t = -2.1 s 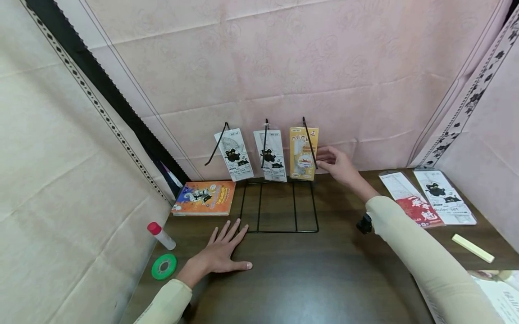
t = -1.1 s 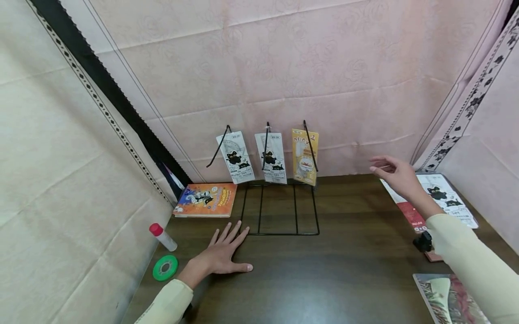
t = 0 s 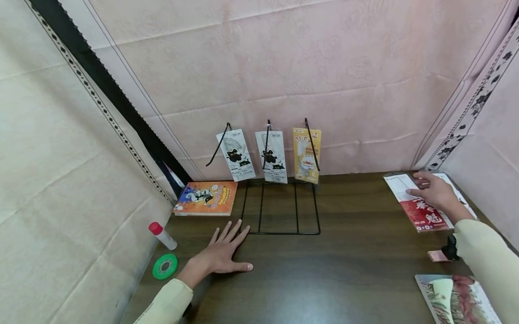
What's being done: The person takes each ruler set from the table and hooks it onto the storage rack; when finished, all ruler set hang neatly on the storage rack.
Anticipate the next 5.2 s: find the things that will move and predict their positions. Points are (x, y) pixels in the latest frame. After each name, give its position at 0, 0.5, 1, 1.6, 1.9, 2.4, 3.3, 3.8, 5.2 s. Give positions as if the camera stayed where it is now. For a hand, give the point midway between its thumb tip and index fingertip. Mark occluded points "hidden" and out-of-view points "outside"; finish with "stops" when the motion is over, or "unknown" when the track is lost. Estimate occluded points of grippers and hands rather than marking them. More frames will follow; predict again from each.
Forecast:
red and white ruler set: (415, 202) (414, 203) (413, 203) (414, 203) (413, 202) (410, 201) (381, 193) (351, 193) (297, 198)
right hand: (408, 183) (408, 187) (410, 191) (411, 193) (409, 190) (408, 186) (374, 179) (348, 180) (298, 189)

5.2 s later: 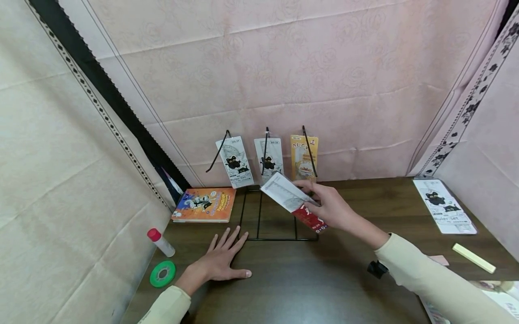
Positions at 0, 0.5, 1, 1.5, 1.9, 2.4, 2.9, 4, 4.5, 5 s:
red and white ruler set: (295, 202) (285, 201) (267, 201) (252, 201) (243, 200) (241, 199) (243, 195) (239, 186) (236, 184) (235, 179)
right hand: (296, 194) (287, 194) (271, 199) (257, 199) (248, 196) (245, 194) (246, 189) (245, 185) (242, 184) (240, 179)

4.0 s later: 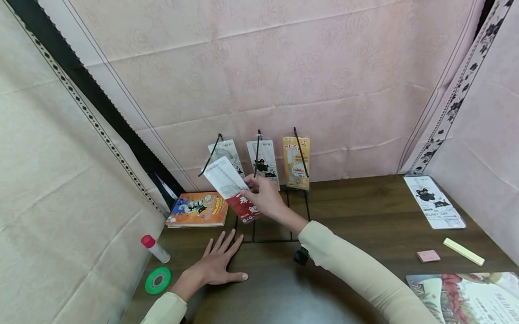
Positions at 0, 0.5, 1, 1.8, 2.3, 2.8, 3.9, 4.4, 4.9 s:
red and white ruler set: (233, 189) (229, 187) (229, 182) (224, 180) stops
right hand: (238, 187) (235, 186) (234, 182) (229, 180) (233, 182) (254, 189) (316, 203) (350, 194) (379, 187)

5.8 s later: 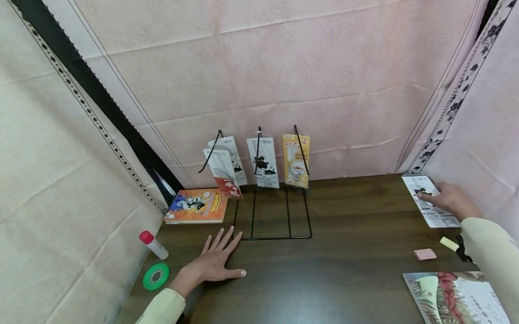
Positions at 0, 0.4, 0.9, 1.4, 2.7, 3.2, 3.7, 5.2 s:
white ruler set with black cartoon: (431, 201) (430, 200) (429, 200) (427, 200) (396, 192) (373, 191) (349, 191) (294, 200)
right hand: (427, 190) (428, 194) (428, 198) (429, 198) (398, 180) (373, 179) (351, 180) (306, 197)

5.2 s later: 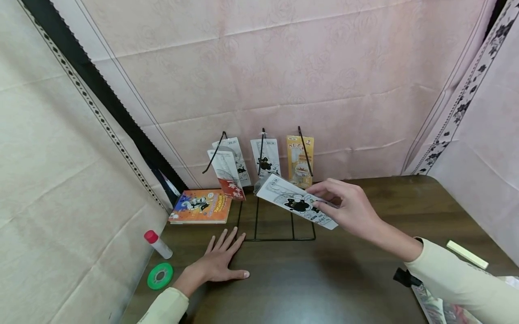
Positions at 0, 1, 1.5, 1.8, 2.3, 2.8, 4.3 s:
white ruler set with black cartoon: (298, 202) (294, 197) (293, 194) (289, 192) (284, 185) (280, 180) (264, 174)
right hand: (309, 199) (303, 193) (302, 190) (297, 188) (293, 181) (287, 177) (272, 179)

